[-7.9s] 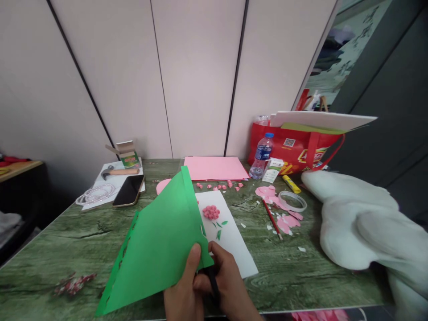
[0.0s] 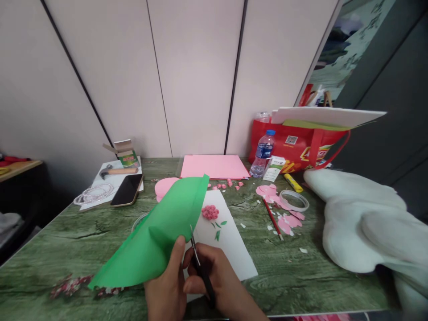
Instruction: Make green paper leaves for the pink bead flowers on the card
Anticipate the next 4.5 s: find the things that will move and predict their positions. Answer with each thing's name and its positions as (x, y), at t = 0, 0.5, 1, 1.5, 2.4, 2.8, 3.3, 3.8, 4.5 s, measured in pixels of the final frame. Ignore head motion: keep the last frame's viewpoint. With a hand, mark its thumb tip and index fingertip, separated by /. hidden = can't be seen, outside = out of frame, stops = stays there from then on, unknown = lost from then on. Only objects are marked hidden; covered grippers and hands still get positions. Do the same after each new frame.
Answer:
green paper sheet: (158, 234) (159, 239) (174, 232) (160, 278) (173, 285) (176, 286) (175, 289) outside outside
black-handled scissors: (199, 266) (197, 266) (228, 243) (241, 255) (244, 247) (246, 246) (248, 247) (263, 246) (254, 244)
left hand: (181, 254)/(177, 242) (184, 267)/(180, 246) unknown
right hand: (183, 298)/(188, 276) (186, 295)/(189, 278) (213, 271)/(223, 255) (236, 288)/(240, 270) (227, 283)/(243, 262) (229, 278)/(249, 266) (228, 280)/(245, 260) (264, 258)/(252, 254) (256, 256)/(240, 247)

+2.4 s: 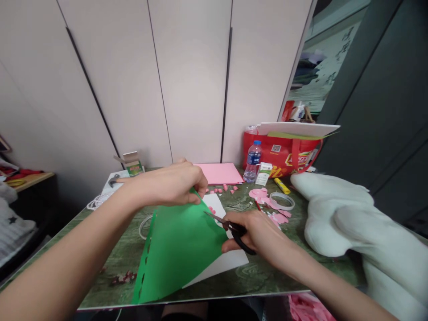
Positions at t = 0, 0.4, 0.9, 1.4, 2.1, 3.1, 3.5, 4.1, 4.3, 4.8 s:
green paper sheet: (179, 246) (181, 245) (181, 243) (208, 253) (183, 259) (189, 259) (196, 259) (194, 246) (194, 243) (189, 238)
black-handled scissors: (231, 227) (232, 226) (233, 226) (241, 222) (237, 223) (232, 224) (228, 224) (230, 226) (227, 225) hidden
left hand: (194, 200)/(201, 201) (196, 199)/(198, 201) (198, 199)/(198, 202) (203, 202)/(204, 204) (196, 204)/(202, 207) (197, 204)/(202, 206) (195, 204)/(199, 206) (195, 200)/(195, 201) (196, 200)/(195, 202) (197, 203)/(197, 205)
right hand: (218, 252)/(230, 239) (220, 249)/(234, 240) (218, 249)/(231, 236) (242, 230)/(234, 227) (238, 231)/(227, 226) (237, 223)/(220, 221) (238, 234)/(216, 231) (215, 233)/(206, 231) (214, 232)/(205, 231) (214, 227)/(212, 233)

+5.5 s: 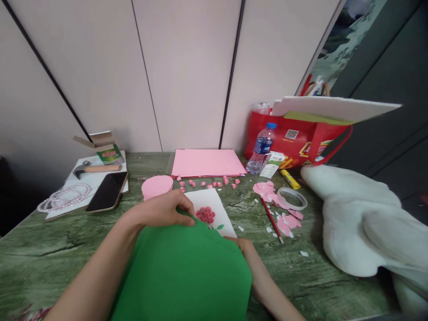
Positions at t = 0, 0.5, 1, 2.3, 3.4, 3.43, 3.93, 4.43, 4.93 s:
green paper sheet: (183, 275) (182, 290) outside outside outside outside hidden outside outside
black-handled scissors: hidden (245, 230) (251, 253) (256, 269) (264, 284) (264, 286) (310, 312) (260, 271) (257, 268)
left hand: (194, 224)/(193, 227) (202, 230)/(202, 236) (207, 254)/(210, 260) (211, 277)/(207, 279) (210, 279)/(209, 286) (210, 282)/(210, 289) outside (210, 286)/(216, 291) (224, 291)/(220, 292)
right hand: (213, 243)/(203, 248) (249, 241)/(241, 239) (271, 259)/(252, 260) (282, 279)/(270, 290) outside/(284, 306) outside/(284, 307) outside (278, 292)/(239, 285) (297, 279)/(243, 256)

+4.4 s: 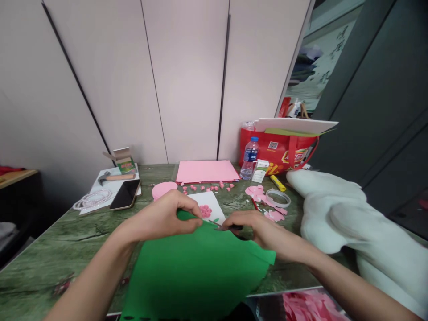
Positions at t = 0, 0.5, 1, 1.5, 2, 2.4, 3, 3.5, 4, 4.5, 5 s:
green paper sheet: (193, 272) (196, 271) (208, 272) (208, 274) (205, 259) (203, 250) (208, 249) (202, 258) (203, 274) (214, 271) (211, 273)
black-handled scissors: (234, 228) (234, 229) (232, 225) (232, 233) (224, 232) (218, 228) (233, 213) (232, 217) (238, 225) (240, 222) (244, 232)
left hand: (200, 224)/(203, 228) (206, 224)/(206, 229) (204, 220)/(206, 225) (201, 225)/(204, 228) (198, 220)/(200, 223) (196, 218)/(195, 221) (197, 213)/(199, 218) (198, 214)/(201, 221) (200, 223)/(204, 230) (204, 223)/(204, 226) (204, 227)/(204, 228)
right hand: (245, 240)/(220, 236) (258, 233)/(225, 223) (229, 233)/(221, 226) (229, 242)/(222, 238) (221, 239)/(211, 238) (219, 237)/(212, 240) (241, 219)/(227, 218) (240, 213)/(228, 212) (249, 220)/(236, 220) (257, 221)/(246, 228) (256, 240)/(253, 250)

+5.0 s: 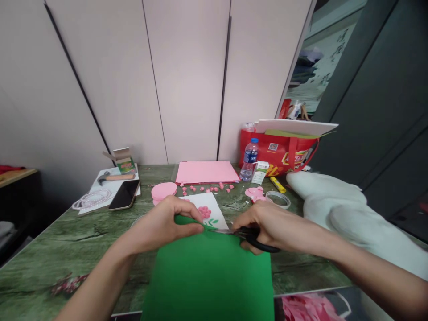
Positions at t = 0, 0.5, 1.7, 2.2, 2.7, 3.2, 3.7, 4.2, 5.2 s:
green paper sheet: (209, 276) (206, 277) (194, 262) (193, 255) (196, 263) (213, 285) (218, 302) (216, 291) (214, 285)
black-handled scissors: (243, 234) (239, 244) (226, 254) (223, 250) (230, 244) (239, 237) (241, 235) stops
left hand: (203, 229)/(203, 230) (204, 233)/(201, 235) (205, 232)/(201, 235) (201, 227)/(196, 229) (196, 227)/(193, 229) (206, 234)/(205, 240) (210, 239)/(208, 247) (208, 228)/(207, 237) (206, 224)/(210, 217)
right hand: (255, 242)/(252, 252) (235, 266)/(240, 259) (216, 270)/(213, 254) (213, 263)/(220, 261) unknown

